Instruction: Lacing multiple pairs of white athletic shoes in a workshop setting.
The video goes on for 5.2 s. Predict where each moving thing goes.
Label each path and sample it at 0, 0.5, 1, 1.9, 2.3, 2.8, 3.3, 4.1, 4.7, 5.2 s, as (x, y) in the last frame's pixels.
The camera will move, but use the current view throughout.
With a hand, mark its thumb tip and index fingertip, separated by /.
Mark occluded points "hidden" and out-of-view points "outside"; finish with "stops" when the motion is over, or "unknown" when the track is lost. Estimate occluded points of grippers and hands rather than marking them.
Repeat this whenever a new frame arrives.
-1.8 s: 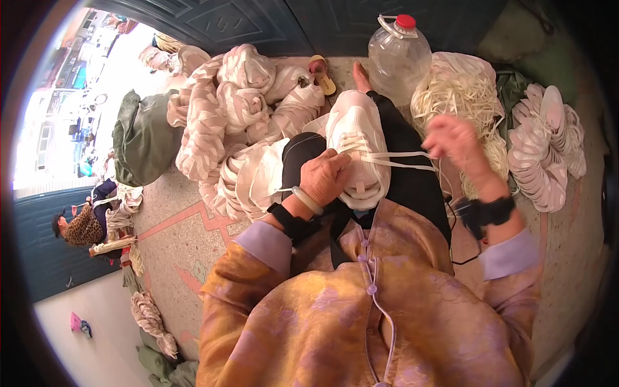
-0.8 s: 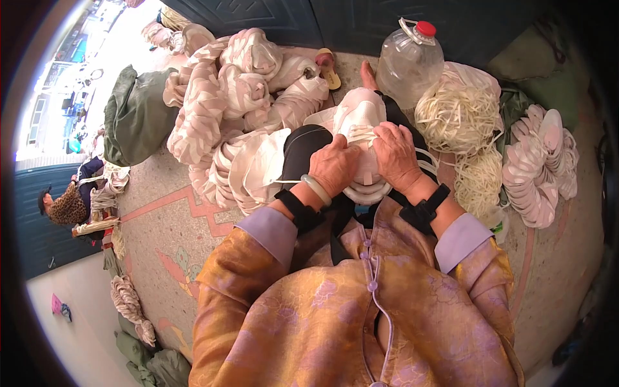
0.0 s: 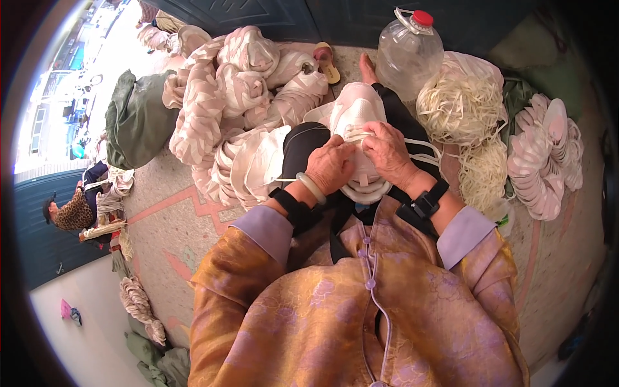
left hand: (347, 163)/(355, 149) (347, 161)/(353, 150) (351, 156)/(353, 150) (255, 151)/(257, 148) (304, 158)/(303, 144) (281, 149)/(284, 146) (250, 177)/(250, 176) (224, 169)/(222, 170) (307, 175)/(305, 185) (353, 159)/(348, 170)
right hand: (366, 150)/(368, 149) (372, 150)/(371, 146) (368, 150)/(366, 147) (393, 145)/(395, 140) (397, 127)/(397, 124) (380, 142)/(382, 138) (389, 146)/(395, 148) (484, 163)/(482, 158) (419, 174)/(416, 176) (386, 154)/(383, 161)

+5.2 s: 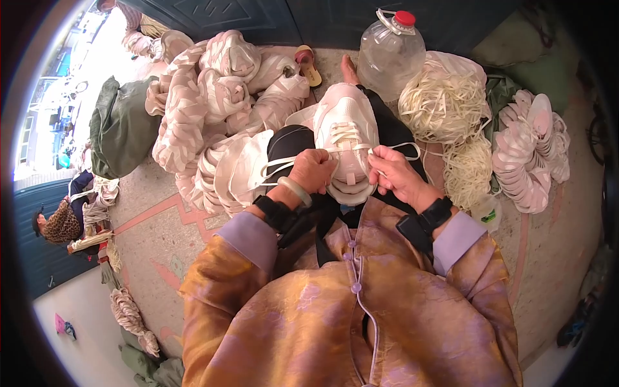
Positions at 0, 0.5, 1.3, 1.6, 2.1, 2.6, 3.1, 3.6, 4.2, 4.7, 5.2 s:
left hand: (336, 161)/(332, 173) (326, 155)/(326, 165) (325, 150)/(327, 158) (319, 147)/(322, 146) (325, 152)/(326, 159) (323, 148)/(324, 147) (326, 152)/(324, 151) (328, 144)/(325, 144) (339, 163)/(327, 146) (333, 160)/(329, 158) (330, 160)/(327, 153)
right hand: (370, 155)/(367, 162) (382, 166)/(377, 163) (405, 144)/(399, 146) (385, 148)/(383, 153) (376, 145)/(376, 146) (371, 144)/(375, 144) (365, 149)/(373, 147) (374, 149)/(382, 150) (350, 163)/(350, 162) (337, 152)/(341, 155) (354, 162)/(355, 166)

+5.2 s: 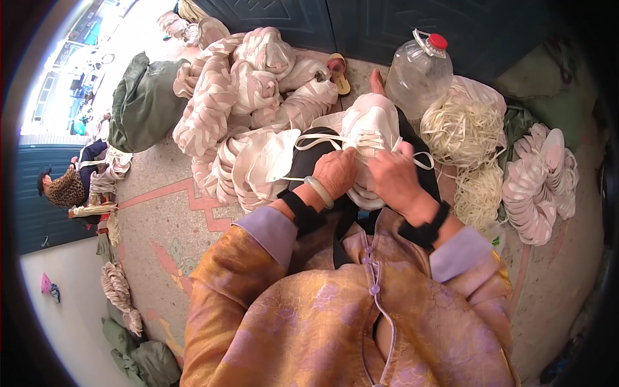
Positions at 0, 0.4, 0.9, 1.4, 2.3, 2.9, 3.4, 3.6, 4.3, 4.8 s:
flat cream shoelace: (369, 144) (372, 151) (372, 149) (371, 150) (387, 153) (386, 153) (371, 153) (367, 154) (366, 154) (372, 155)
left hand: (352, 164)/(351, 157) (351, 162)/(347, 153) (349, 142)/(350, 145) (350, 137)/(343, 151) (373, 161)/(374, 157) (377, 160)/(377, 154) (283, 172)/(282, 170) (236, 188)/(235, 185) (230, 199)/(229, 198) (222, 162)/(226, 162)
right hand: (376, 169)/(376, 173) (468, 225)/(468, 225) (420, 189)/(421, 181) (393, 189)/(399, 173) (385, 169)/(392, 153) (388, 169)/(391, 147) (392, 174)/(396, 149) (391, 175)/(395, 150) (393, 175)/(399, 147) (420, 179)/(420, 168)

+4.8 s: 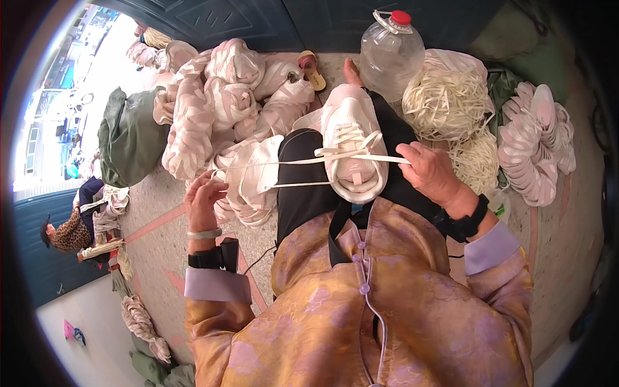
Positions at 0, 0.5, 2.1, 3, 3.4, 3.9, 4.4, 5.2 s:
left hand: (208, 184)/(212, 183) (175, 198)/(183, 201) (239, 201)/(237, 200) (236, 209)/(238, 206) (284, 198)/(284, 209) (325, 151)/(329, 156) (325, 157)/(328, 165) (326, 154)/(326, 158)
right hand: (405, 163)/(403, 151) (422, 171)/(423, 166) (425, 162)/(428, 161) (472, 157)/(471, 153) (437, 159)/(439, 165) (383, 147)/(384, 155) (385, 148)/(384, 153) (373, 156)/(378, 153)

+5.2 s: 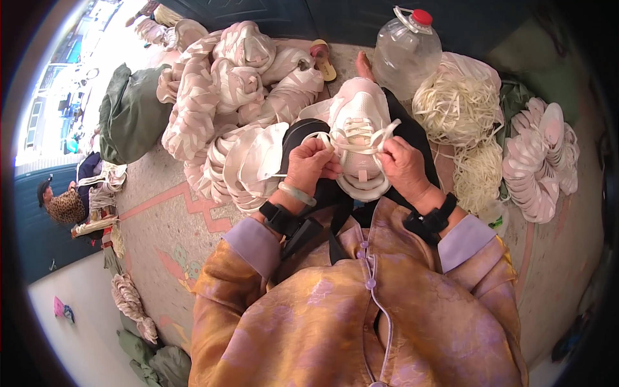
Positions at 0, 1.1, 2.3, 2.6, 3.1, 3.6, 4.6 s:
flat cream shoelace: (360, 140) (366, 134) (363, 128) (362, 128) (363, 137) (363, 136) (360, 133)
left hand: (332, 147)/(332, 152) (335, 146)/(335, 153) (341, 138)/(340, 145) (335, 138)/(336, 143) (311, 128)/(314, 131) (337, 140)/(332, 126) (370, 156)/(374, 152)
right hand: (380, 154)/(386, 152) (349, 162)/(346, 168) (349, 149)/(348, 156) (348, 154)/(349, 160) (393, 184)/(393, 186) (406, 177)/(416, 175) (380, 146)/(384, 151)

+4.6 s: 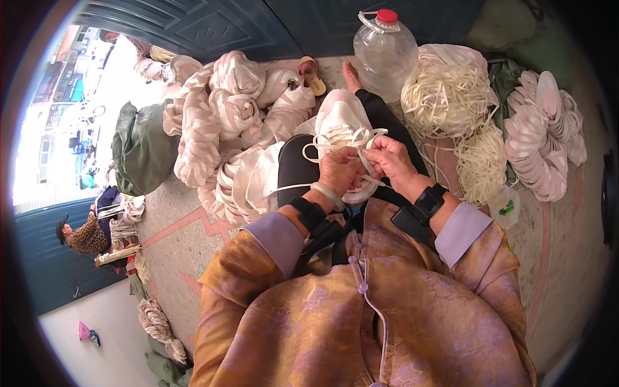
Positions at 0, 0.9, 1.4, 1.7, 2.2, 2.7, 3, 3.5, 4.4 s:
flat cream shoelace: (348, 141) (343, 148) (342, 152) (342, 155) (349, 152) (349, 150) (327, 156) (347, 149) (347, 149)
white and pink shoe upper: (259, 176) (259, 176) (259, 176) (259, 176) (259, 176) (259, 176) (259, 176) (270, 175) (266, 150)
left hand: (358, 162)/(362, 157) (308, 204)/(306, 211) (300, 203)/(301, 207) (272, 189)/(275, 192) (277, 180)/(279, 184) (277, 187)/(279, 193) (275, 202)/(275, 205) (262, 184)/(256, 182) (231, 160)/(225, 170)
right hand: (365, 150)/(370, 154) (361, 162)/(371, 149) (365, 160)/(377, 144) (368, 160)/(379, 145) (388, 148)/(383, 149) (400, 132)/(395, 142) (389, 161)/(386, 147) (383, 167)/(393, 143) (367, 159)/(380, 138)

